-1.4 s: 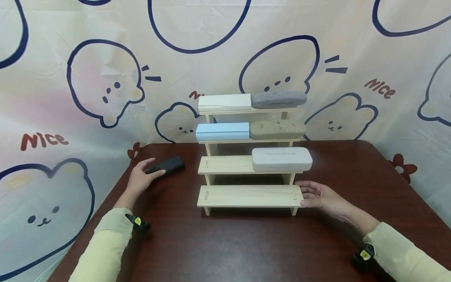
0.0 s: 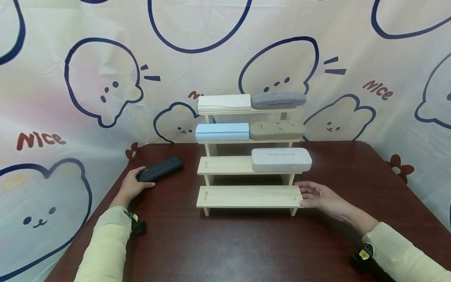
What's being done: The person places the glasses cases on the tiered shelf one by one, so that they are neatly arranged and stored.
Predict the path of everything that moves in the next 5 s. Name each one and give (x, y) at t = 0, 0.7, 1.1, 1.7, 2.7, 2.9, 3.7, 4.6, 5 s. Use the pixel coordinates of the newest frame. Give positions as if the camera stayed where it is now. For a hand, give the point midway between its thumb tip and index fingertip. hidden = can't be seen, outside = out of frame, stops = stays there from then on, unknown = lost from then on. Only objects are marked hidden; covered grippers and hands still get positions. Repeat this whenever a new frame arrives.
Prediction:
black glasses case: (161, 169) (160, 170) (160, 169) (159, 169) (161, 164) (162, 164) (189, 163) (215, 162) (220, 162)
left hand: (145, 174) (145, 174) (144, 173) (144, 172) (143, 165) (144, 164) (169, 162) (195, 161) (199, 160)

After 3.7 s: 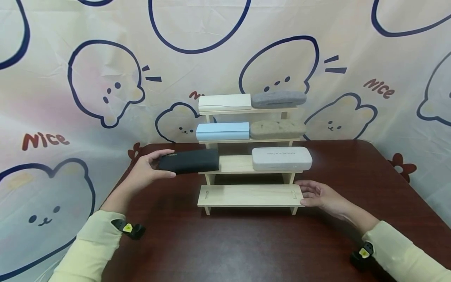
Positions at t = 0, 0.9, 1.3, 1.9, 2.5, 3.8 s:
black glasses case: (188, 161) (213, 161) (218, 161) (220, 161) stops
left hand: (170, 162) (196, 161) (200, 160) (203, 160) stops

